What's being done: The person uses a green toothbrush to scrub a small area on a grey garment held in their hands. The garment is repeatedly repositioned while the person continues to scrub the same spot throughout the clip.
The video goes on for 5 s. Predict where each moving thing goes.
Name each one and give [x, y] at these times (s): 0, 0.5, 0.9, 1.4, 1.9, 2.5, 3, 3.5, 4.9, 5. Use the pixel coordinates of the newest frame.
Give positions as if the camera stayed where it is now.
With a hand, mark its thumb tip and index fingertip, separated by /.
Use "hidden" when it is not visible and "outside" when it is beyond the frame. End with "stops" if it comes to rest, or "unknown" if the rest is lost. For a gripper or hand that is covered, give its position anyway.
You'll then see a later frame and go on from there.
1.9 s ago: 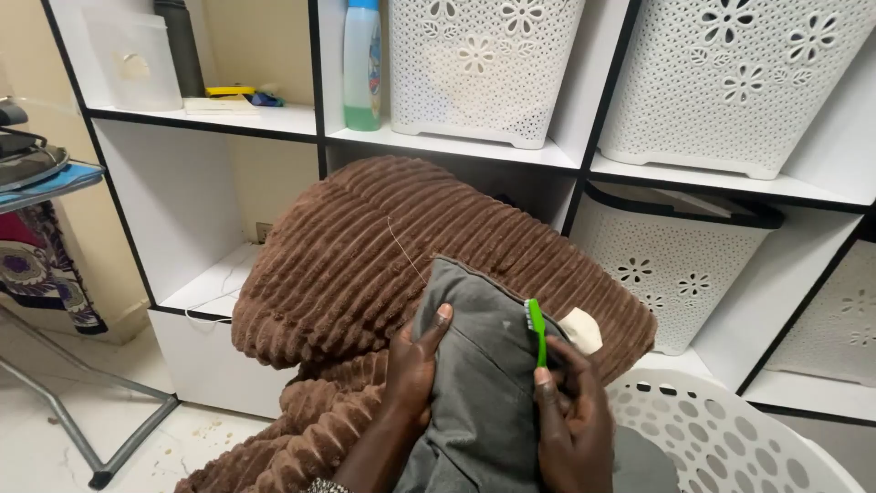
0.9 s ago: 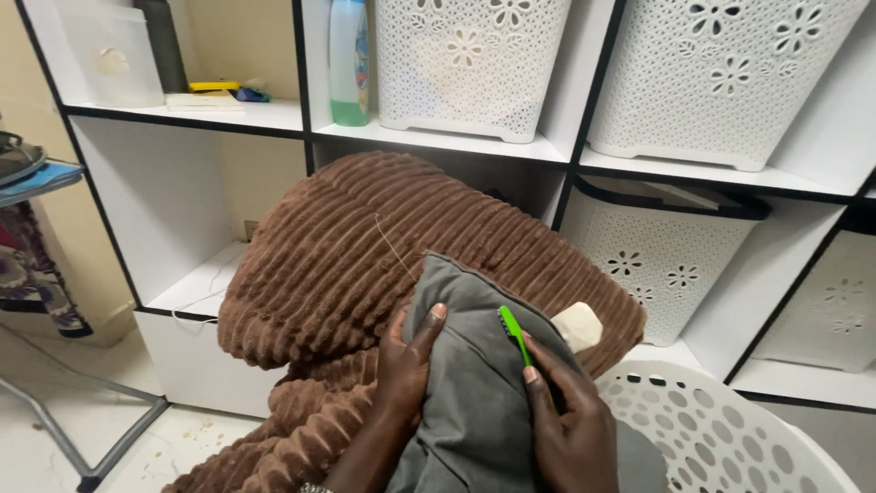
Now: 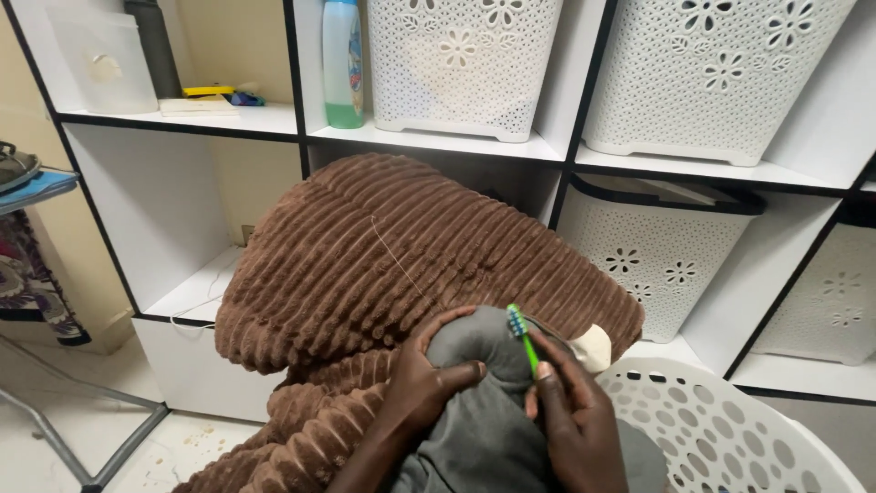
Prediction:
green toothbrush: [528, 349] [527, 351] [529, 349] [528, 357] [515, 372] [515, 372] [523, 350] [522, 345] [548, 368] [550, 370]
grey and brown ribbed garment: [479, 411] [481, 408] [487, 399] [471, 375] [444, 363] [440, 375] [478, 405] [474, 391] [499, 417] [499, 418]
left hand: [483, 363]/[478, 309] [487, 362]/[479, 313] [492, 349]/[479, 308] [451, 314]/[425, 281] [427, 308]/[375, 259] [404, 271]/[370, 260] [478, 360]/[461, 336] [458, 342]/[444, 312] [498, 373]/[504, 346] [485, 369]/[493, 357]
right hand: [539, 368]/[527, 330] [535, 365]/[523, 327] [540, 360]/[526, 324] [523, 368]/[521, 326] [500, 390]/[508, 333] [494, 389]/[502, 338] [532, 370]/[520, 338] [528, 370]/[526, 355] [561, 370]/[545, 404] [564, 372]/[532, 369]

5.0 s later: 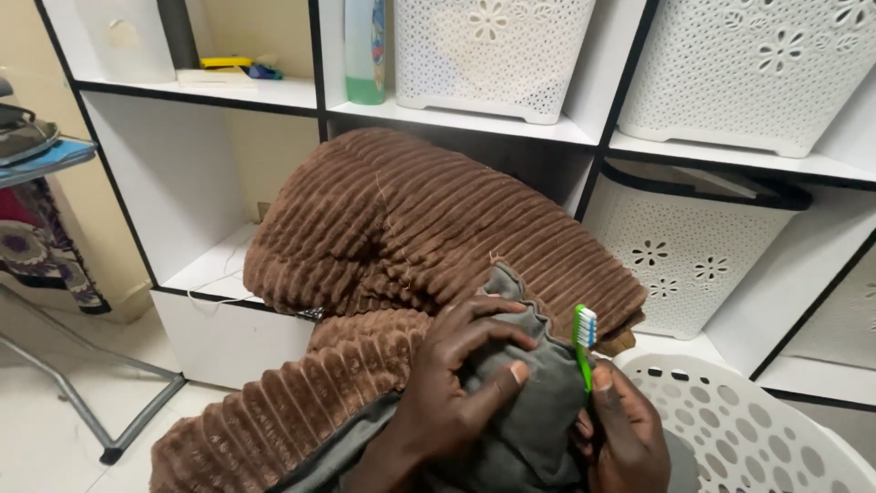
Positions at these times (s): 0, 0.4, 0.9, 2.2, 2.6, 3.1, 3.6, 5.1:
green toothbrush: [584, 363] [585, 363] [590, 366] [564, 342] [566, 396] [574, 406] [565, 413] [550, 392]
grey and brown ribbed garment: [531, 414] [529, 418] [530, 397] [511, 416] [506, 420] [515, 425] [515, 429] [507, 429]
left hand: [524, 361]/[532, 347] [527, 374]/[528, 371] [540, 407]/[536, 374] [510, 344]/[518, 339] [516, 338]/[512, 344] [517, 343]/[518, 337] [502, 331]/[502, 363] [503, 338]/[511, 361]
right hand: [602, 366]/[564, 361] [601, 369]/[557, 361] [606, 373]/[576, 378] [581, 360]/[570, 345] [590, 428]/[577, 378] [593, 413]/[603, 457] [598, 431]/[593, 431] [581, 434]/[563, 398]

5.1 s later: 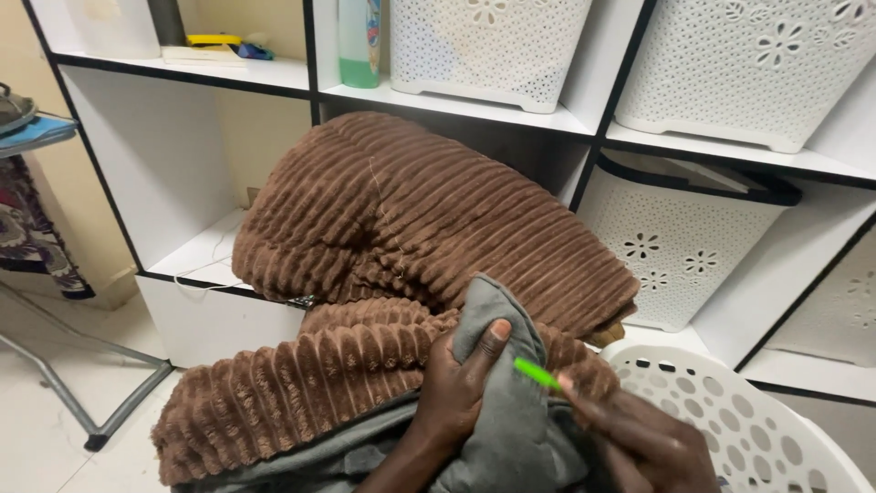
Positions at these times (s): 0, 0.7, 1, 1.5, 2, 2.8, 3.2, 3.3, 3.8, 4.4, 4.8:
green toothbrush: [550, 381] [544, 392] [544, 384] [554, 391] [528, 427] [552, 377] [544, 368] [546, 368] [564, 377] [548, 389] [546, 386]
left hand: [504, 326]/[511, 350] [506, 327]/[514, 349] [502, 325]/[509, 347] [504, 329]/[511, 317] [507, 329]/[516, 326] [525, 374]/[527, 337] [510, 403]/[533, 366] [510, 399]/[527, 362] [506, 361]/[506, 330] [511, 357]/[509, 330] [502, 324]/[504, 332]
right hand: [581, 423]/[565, 386] [567, 425]/[559, 387] [569, 422]/[560, 383] [585, 432]/[565, 397] [567, 448]/[550, 415] [567, 400]/[558, 372] [558, 391]/[548, 366] [559, 390]/[551, 366] [577, 406]/[569, 366] [553, 410]/[549, 380] [555, 405]/[551, 384]

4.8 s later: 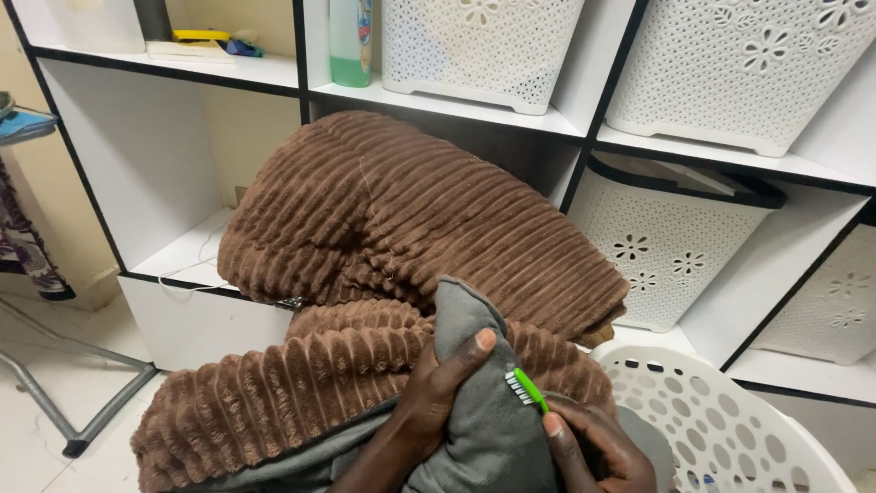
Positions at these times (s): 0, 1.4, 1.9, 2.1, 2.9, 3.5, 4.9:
green toothbrush: [538, 397] [544, 394] [545, 394] [546, 394] [544, 393] [544, 393] [562, 384]
grey and brown ribbed garment: [485, 422] [491, 423] [492, 423] [492, 422] [495, 408] [499, 416] [501, 412]
right hand: [548, 417]/[543, 395] [555, 413]/[539, 396] [556, 416]/[542, 397] [556, 416]/[541, 396] [557, 410]/[543, 394] [556, 412]/[542, 397] [570, 410]/[563, 391]

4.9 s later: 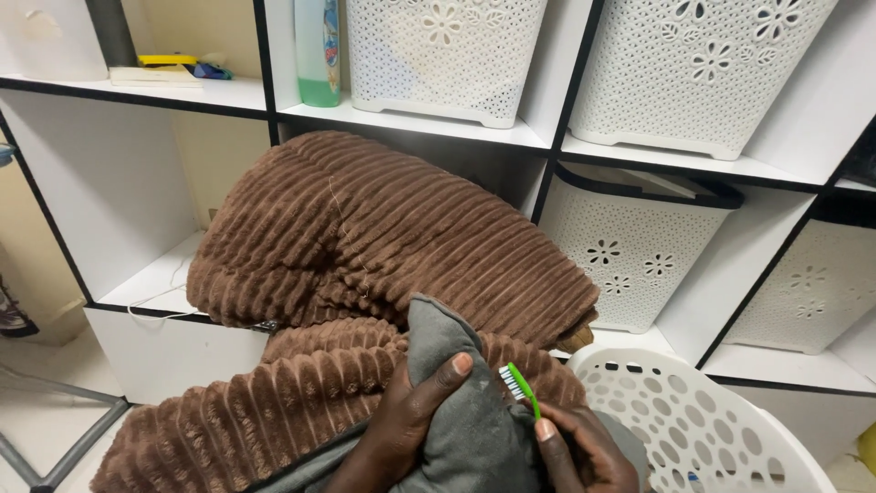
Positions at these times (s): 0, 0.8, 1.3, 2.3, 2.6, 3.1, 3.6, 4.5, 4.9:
green toothbrush: [530, 397] [516, 399] [515, 406] [499, 428] [507, 392] [511, 406] [503, 395] [487, 406] [493, 439]
grey and brown ribbed garment: [468, 431] [465, 430] [466, 431] [461, 443] [468, 437] [466, 443] [460, 442] [458, 444] [452, 451]
left hand: [467, 355]/[474, 358] [465, 352]/[471, 355] [467, 355]/[477, 358] [469, 358]/[474, 350] [453, 383]/[464, 353] [463, 380]/[462, 358] [457, 381]/[455, 357] [459, 381]/[459, 352] [461, 394]/[468, 371]
right hand: [538, 423]/[531, 404] [532, 425]/[522, 399] [534, 430]/[525, 402] [521, 437]/[513, 409] [524, 413]/[517, 387] [531, 422]/[516, 396] [523, 415]/[511, 387] [506, 426]/[494, 398] [519, 450]/[504, 425]

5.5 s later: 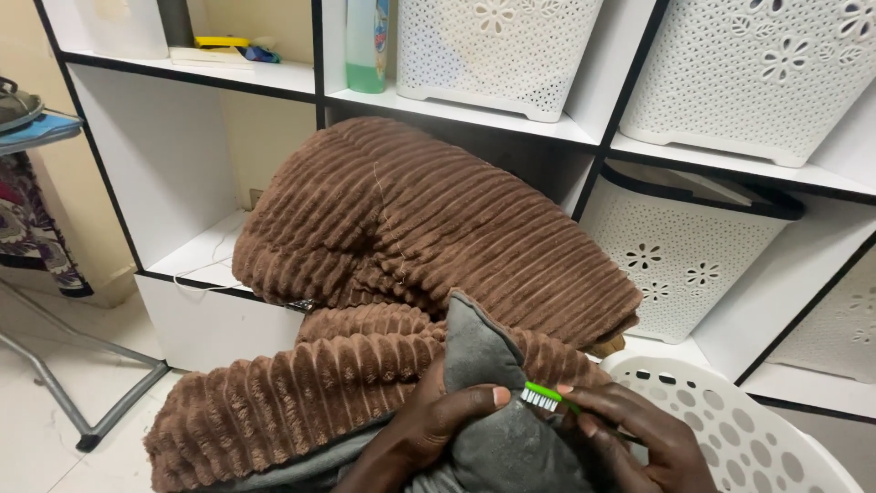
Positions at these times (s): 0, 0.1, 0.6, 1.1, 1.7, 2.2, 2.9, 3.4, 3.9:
green toothbrush: [561, 400] [563, 400] [574, 410] [567, 406] [565, 414] [552, 411] [559, 412] [585, 407] [571, 403]
left hand: [504, 388]/[503, 356] [507, 388]/[509, 357] [508, 388]/[506, 351] [509, 385]/[498, 351] [512, 388]/[509, 358] [508, 387]/[497, 351] [506, 385]/[502, 353] [503, 381]/[500, 349] [490, 407]/[484, 346]
right hand: [585, 421]/[563, 391] [585, 424]/[561, 390] [580, 427]/[575, 397] [590, 433]/[572, 413] [589, 439]/[568, 409] [579, 444]/[562, 415] [577, 441]/[565, 410] [594, 430]/[583, 398] [579, 424]/[575, 391]

